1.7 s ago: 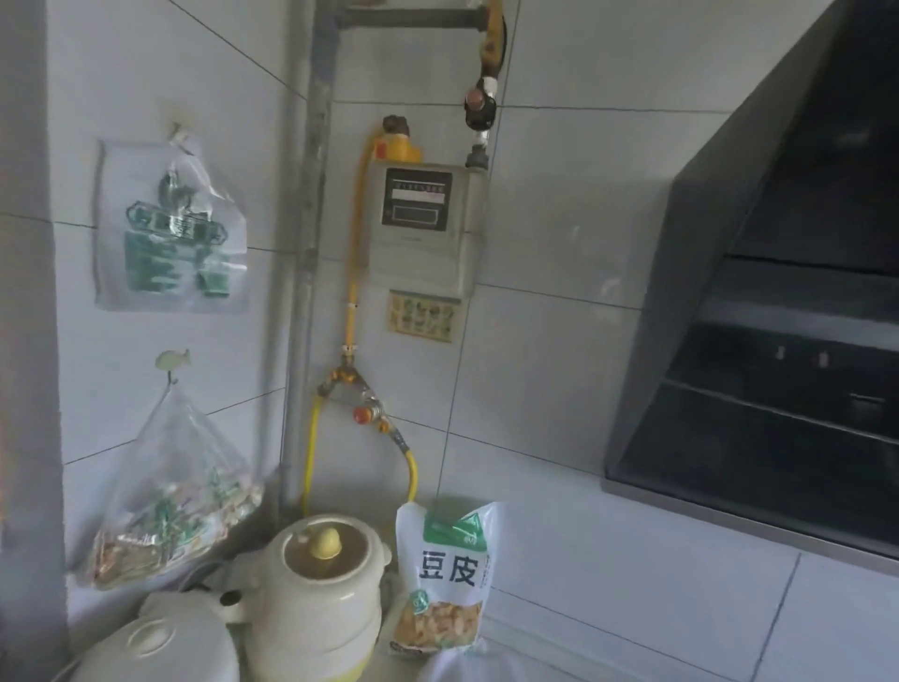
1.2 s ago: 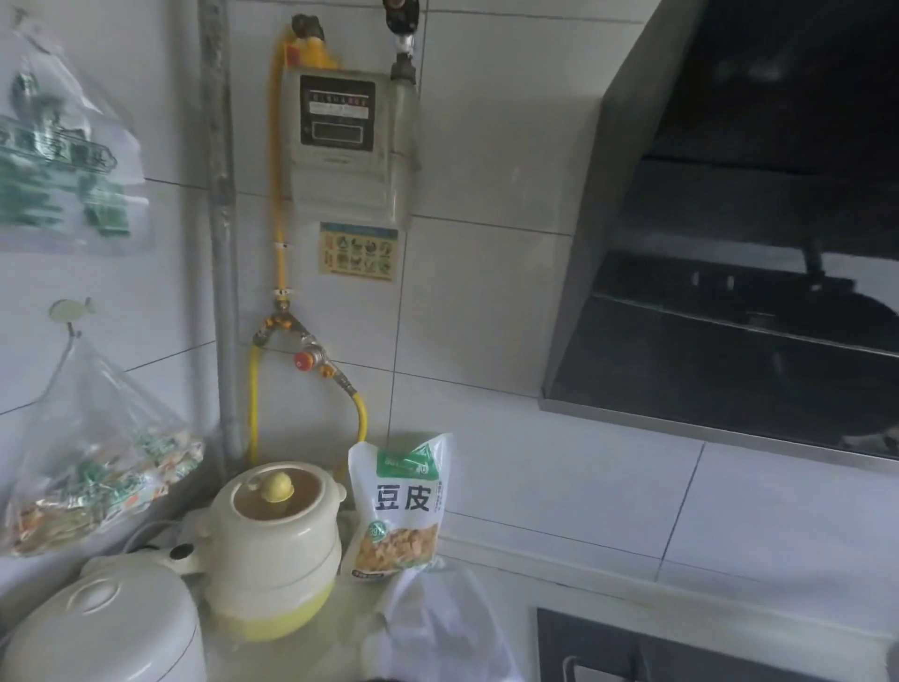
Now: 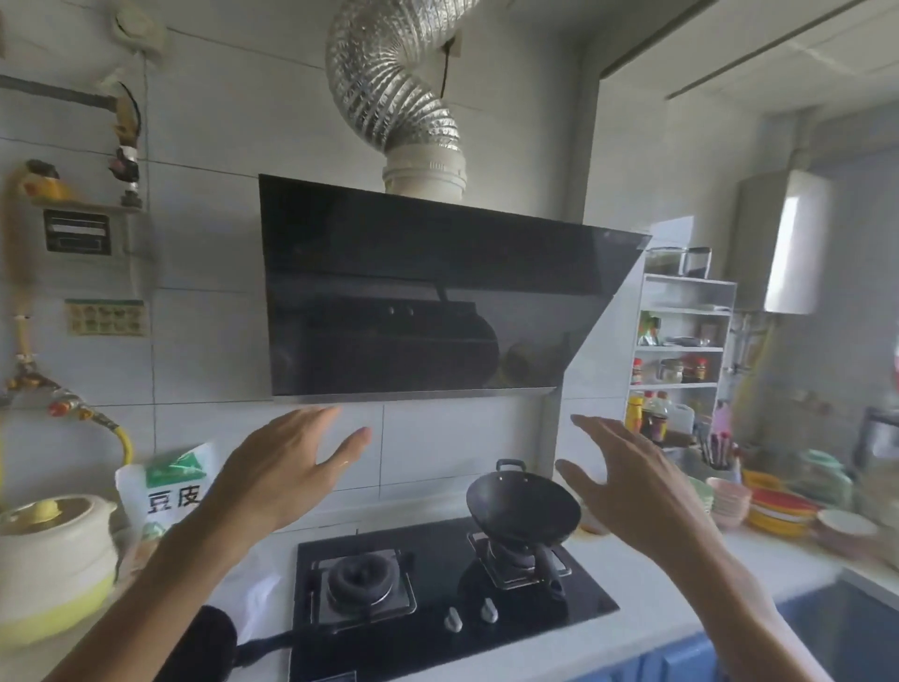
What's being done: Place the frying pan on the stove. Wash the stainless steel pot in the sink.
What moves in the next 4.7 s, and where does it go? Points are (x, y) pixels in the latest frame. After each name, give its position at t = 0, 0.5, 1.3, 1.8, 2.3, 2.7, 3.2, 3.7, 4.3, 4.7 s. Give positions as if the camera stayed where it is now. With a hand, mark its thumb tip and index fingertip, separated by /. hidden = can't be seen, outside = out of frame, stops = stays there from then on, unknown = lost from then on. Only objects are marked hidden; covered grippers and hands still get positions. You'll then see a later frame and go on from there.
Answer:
left hand: (369, 427)/(344, 399) (600, 426)/(564, 391) outside outside outside outside unknown
right hand: (555, 455)/(571, 405) (812, 511)/(850, 448) outside outside outside outside outside unknown

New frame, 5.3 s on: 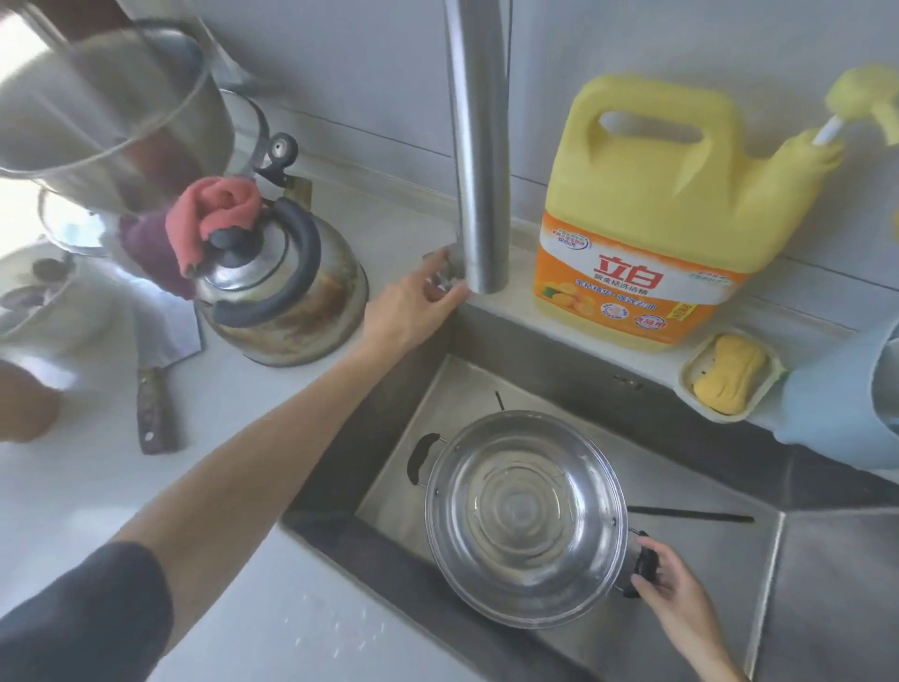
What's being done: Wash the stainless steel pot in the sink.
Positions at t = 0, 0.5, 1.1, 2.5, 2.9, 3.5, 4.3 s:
stainless steel pot with two black handles: (525, 518) (524, 513) (529, 517) (547, 495) (514, 490) (545, 482) (541, 519)
left hand: (470, 276)/(450, 261) (427, 349)/(416, 348) (427, 443)/(440, 442) (421, 507)/(408, 498) (378, 454)/(395, 422) (403, 504)/(413, 503) (397, 485)/(413, 480)
right hand: (637, 591)/(628, 551) (635, 586)/(627, 548) (633, 552)/(619, 540) (686, 477)/(660, 458) (641, 552)/(622, 543) (680, 465)/(659, 448) (676, 501)/(651, 503)

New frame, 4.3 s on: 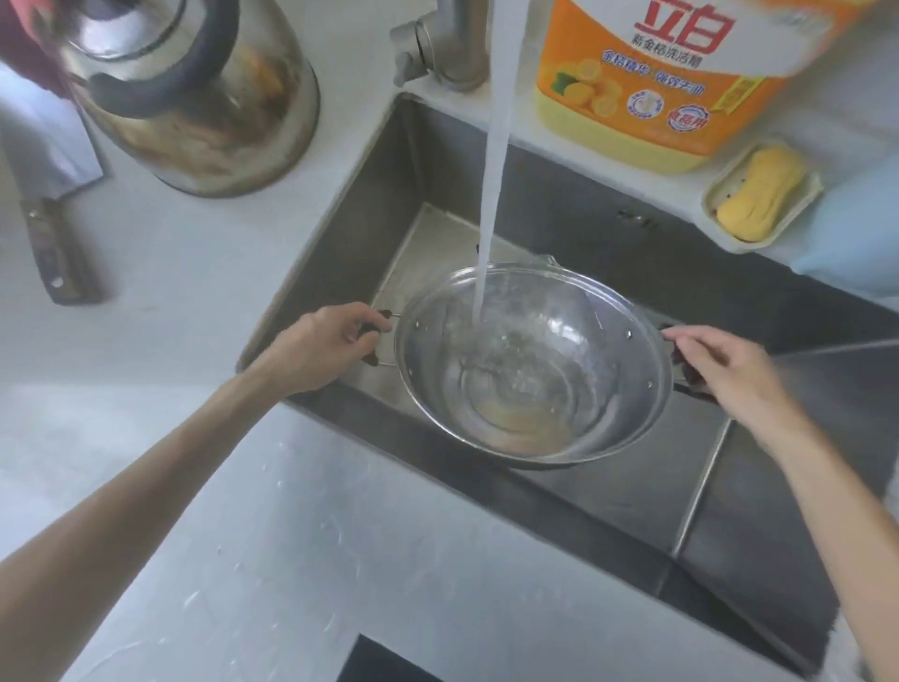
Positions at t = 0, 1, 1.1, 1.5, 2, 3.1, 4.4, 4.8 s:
stainless steel pot with two black handles: (532, 366) (518, 357) (535, 351) (540, 281) (528, 290) (555, 311) (507, 319) (482, 315)
left hand: (376, 332)/(394, 327) (368, 321)/(386, 320) (381, 346)/(391, 347) (387, 323)/(357, 299) (386, 280)/(386, 266) (391, 323)/(410, 309) (348, 264)/(362, 265) (348, 193)/(358, 179)
right hand: (678, 340)/(654, 342) (670, 340)/(647, 330) (693, 307)/(673, 297) (716, 276)/(747, 224) (665, 375)/(681, 356) (734, 295)/(730, 273) (679, 342)/(655, 342) (608, 452)/(606, 413)

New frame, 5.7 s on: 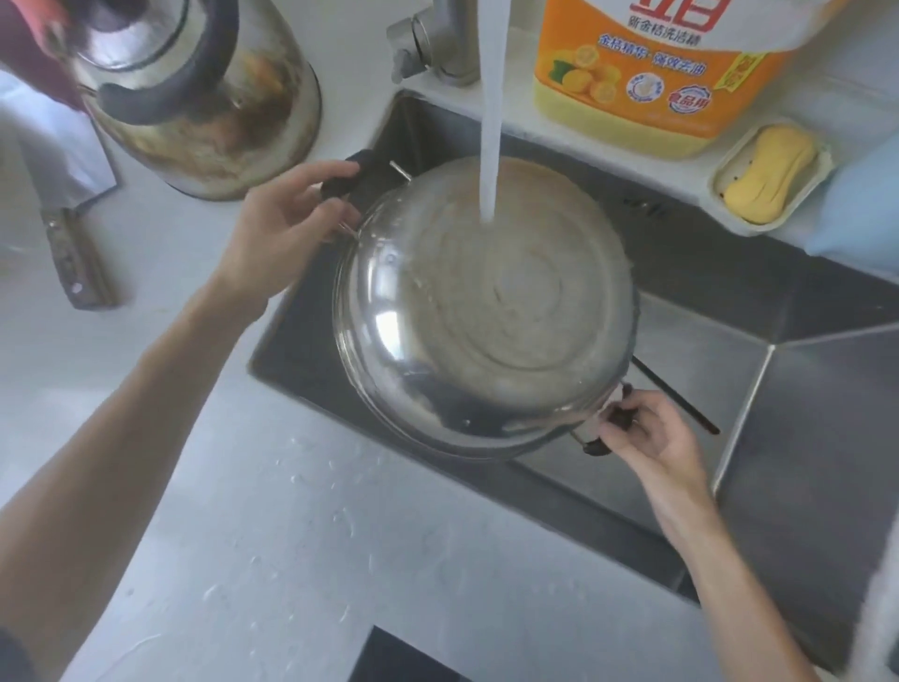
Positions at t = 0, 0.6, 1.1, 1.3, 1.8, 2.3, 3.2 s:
stainless steel pot with two black handles: (486, 307) (521, 309) (538, 298) (534, 282) (530, 317) (530, 332) (523, 336)
left hand: (341, 202)/(359, 167) (350, 301)/(361, 291) (377, 301)/(392, 299) (380, 324)/(386, 310) (386, 296)/(388, 293) (407, 311)/(421, 285) (412, 95)/(399, 54)
right hand: (601, 435)/(616, 411) (705, 295)/(677, 292) (776, 287)/(747, 274) (761, 249)/(720, 264) (678, 343)/(661, 346) (656, 360)/(653, 343) (634, 380)/(637, 353)

